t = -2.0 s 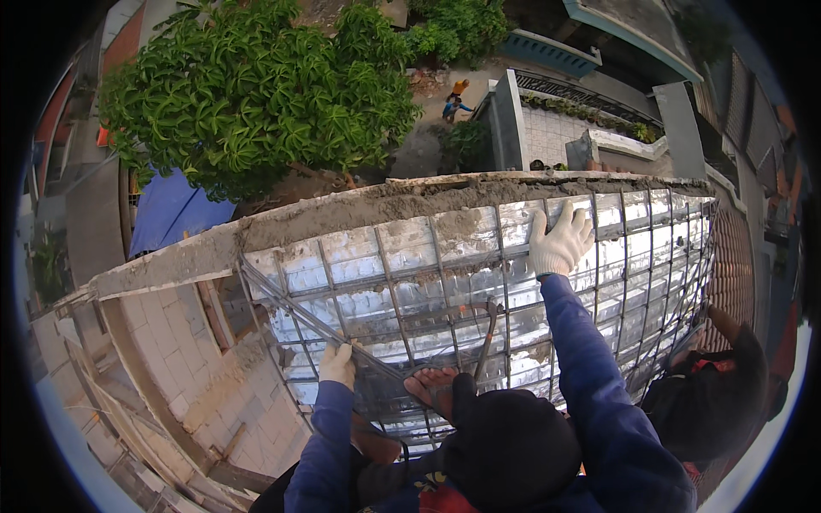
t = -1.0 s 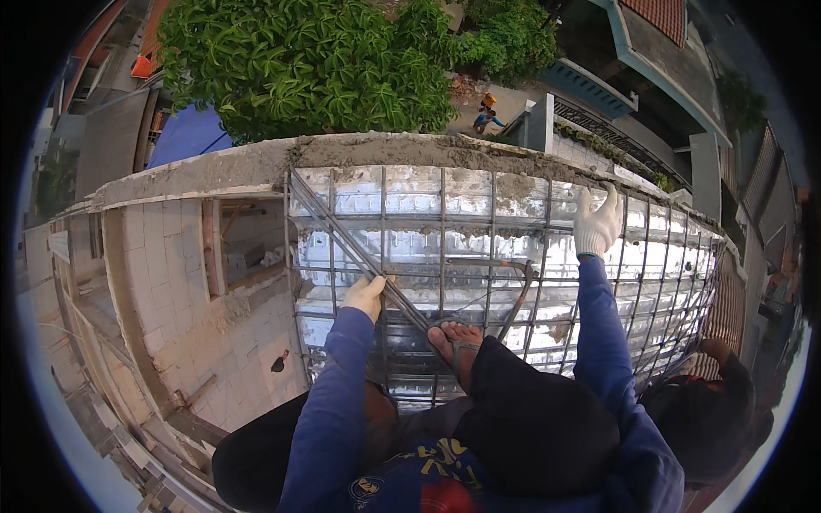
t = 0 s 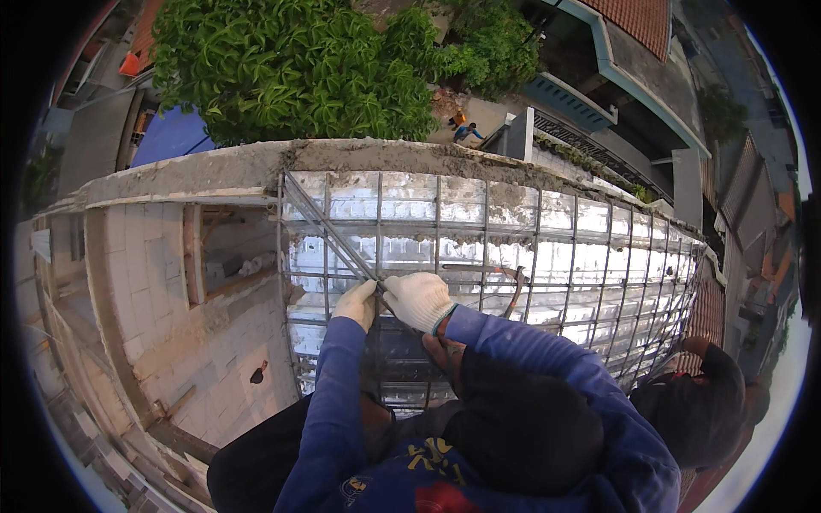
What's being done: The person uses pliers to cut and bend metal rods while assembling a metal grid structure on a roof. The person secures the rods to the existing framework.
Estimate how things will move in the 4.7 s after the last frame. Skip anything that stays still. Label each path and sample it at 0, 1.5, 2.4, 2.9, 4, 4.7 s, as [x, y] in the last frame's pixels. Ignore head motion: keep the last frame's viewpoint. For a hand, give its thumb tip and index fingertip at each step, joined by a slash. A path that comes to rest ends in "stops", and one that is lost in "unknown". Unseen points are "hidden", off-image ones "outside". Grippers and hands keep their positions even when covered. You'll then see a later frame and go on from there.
long steel pliers with worn orange handles: [516, 287] [516, 287] [516, 287] [516, 287] [564, 240] [655, 306]
left hand: [370, 281]/[377, 277] [377, 271]/[387, 268] [346, 265]/[358, 263] [349, 269]/[362, 273] [363, 273]/[372, 272] [369, 268]/[382, 270]
right hand: [390, 296]/[396, 292] [393, 277]/[396, 269] [369, 282]/[375, 276] [529, 208]/[503, 209] [556, 263]/[552, 254] [662, 313]/[669, 304]

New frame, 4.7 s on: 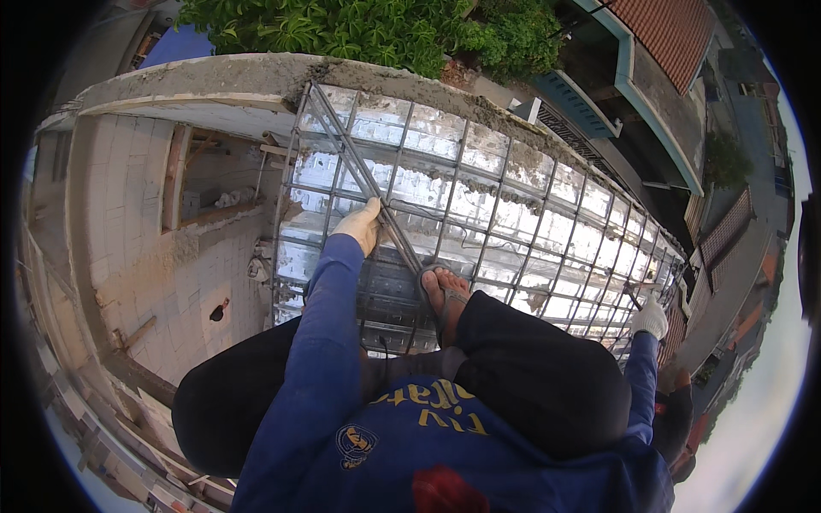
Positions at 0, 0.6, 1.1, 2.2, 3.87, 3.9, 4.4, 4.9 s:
long steel pliers with worn orange handles: [638, 295] [704, 260] [709, 188] [438, 195] [440, 215] [439, 212] [429, 198] [423, 213]
thin tie wire: [384, 209] hidden hidden [409, 194] stops
left hand: [372, 197]/[384, 203] [376, 193]/[389, 204] [372, 176]/[387, 201] [377, 178]/[394, 204] stops
right hand: [642, 305]/[649, 298] [698, 286]/[705, 273] [723, 169]/[700, 121] [464, 198]/[441, 181] [452, 234]/[455, 197] [453, 229]/[454, 194] [444, 215]/[462, 199] [430, 221]/[451, 218]

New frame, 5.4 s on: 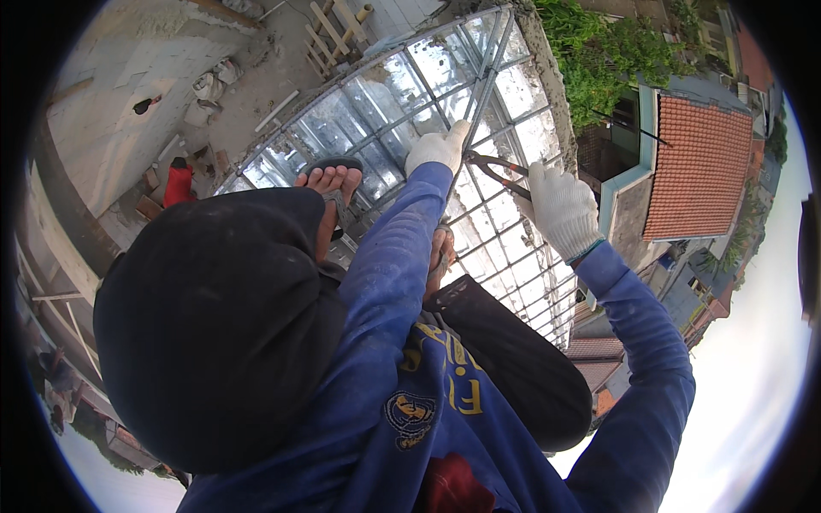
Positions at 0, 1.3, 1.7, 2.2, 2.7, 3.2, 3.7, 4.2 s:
long steel pliers with worn orange handles: [505, 173] [511, 176] [515, 193] [514, 181] [513, 188] [515, 196] [506, 209] [508, 200]
left hand: [462, 120]/[445, 147] [505, 169]/[503, 194] [505, 150]/[508, 168] [498, 142]/[506, 163] [497, 141]/[499, 163] [496, 150]/[497, 172] [495, 157]/[487, 178] [496, 151]/[497, 175]
right hand: [533, 192]/[544, 184] [528, 199]/[545, 186] [535, 202]/[547, 187] [529, 200]/[535, 182] [527, 218]/[533, 185] [518, 216]/[518, 223] [501, 229]/[491, 228] [506, 215]/[506, 220]

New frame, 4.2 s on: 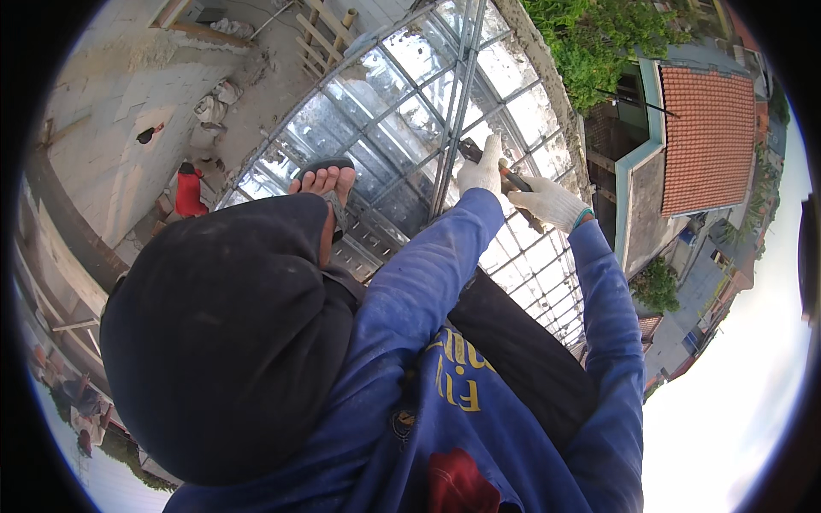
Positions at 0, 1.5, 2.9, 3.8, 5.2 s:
long steel pliers with worn orange handles: [509, 183] [488, 136] [412, 36] [491, 196] [529, 260]
left hand: [490, 135]/[495, 159] [460, 98]/[473, 102] outside [508, 189]/[505, 189] [427, 96]/[402, 140]
right hand: [509, 199]/[510, 205] [507, 195]/[501, 186] [554, 256]/[540, 251] [483, 235]/[500, 225] [544, 260]/[553, 258]

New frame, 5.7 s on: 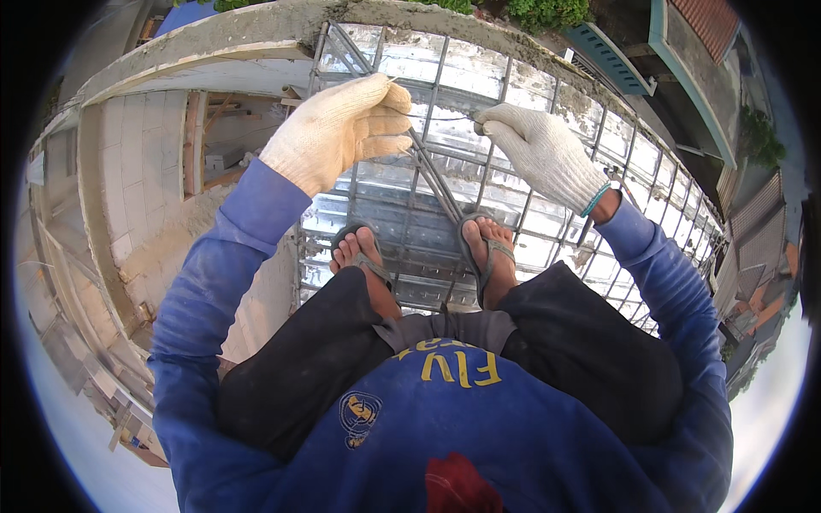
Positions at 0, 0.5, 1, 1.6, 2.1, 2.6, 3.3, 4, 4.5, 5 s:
thin tie wire: [439, 117] [426, 134] [491, 140] hidden hidden hidden [447, 186] [483, 226] [473, 247] [463, 242]
left hand: [375, 79]/[403, 93] [354, 81]/[387, 99] [411, 81]/[424, 80] [441, 160]/[444, 107] [435, 158]/[437, 107] [416, 121]/[418, 93] [418, 187]/[410, 187] [465, 248]/[442, 248] [456, 247]/[440, 248] [459, 246]/[440, 244]
right hand: [489, 130]/[482, 129] [470, 170]/[451, 170] [529, 164]/[515, 165] [709, 93]/[694, 90] [652, 53]/[640, 38] unknown

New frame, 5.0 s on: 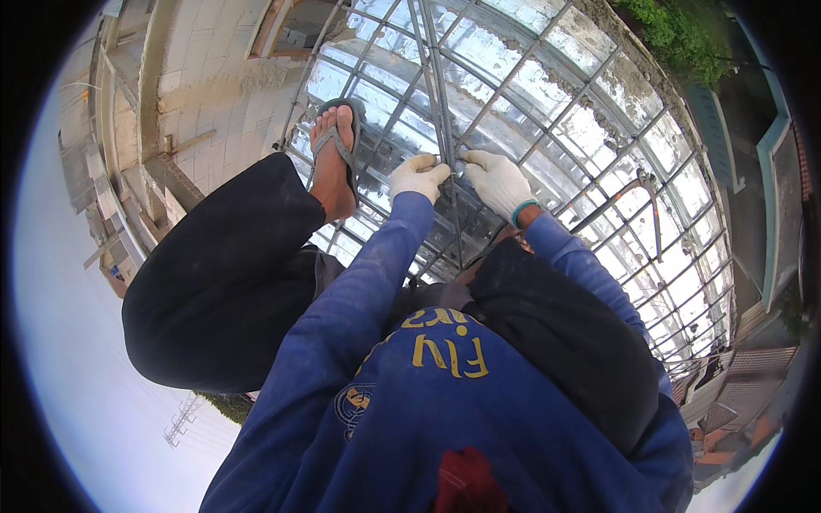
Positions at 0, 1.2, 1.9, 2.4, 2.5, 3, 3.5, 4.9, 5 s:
thin tie wire: [453, 167] [461, 159] [456, 153] [464, 159] [462, 156] [468, 152] [458, 151] [473, 164] [471, 162]
left hand: [447, 169]/[433, 161] [459, 168]/[431, 150] [433, 145]/[436, 151] [452, 153]/[447, 147] [453, 154]/[450, 149] [461, 157]/[460, 153] [459, 158]/[449, 136] [464, 160]/[461, 158] [465, 159]/[463, 159]
right hand: [473, 165]/[468, 157] [469, 155]/[480, 159] [470, 153]/[483, 159] [467, 154]/[483, 158] [466, 158]/[483, 158] [464, 163]/[479, 160] [453, 152]/[483, 153] [476, 178]/[488, 175] [475, 177]/[484, 174]

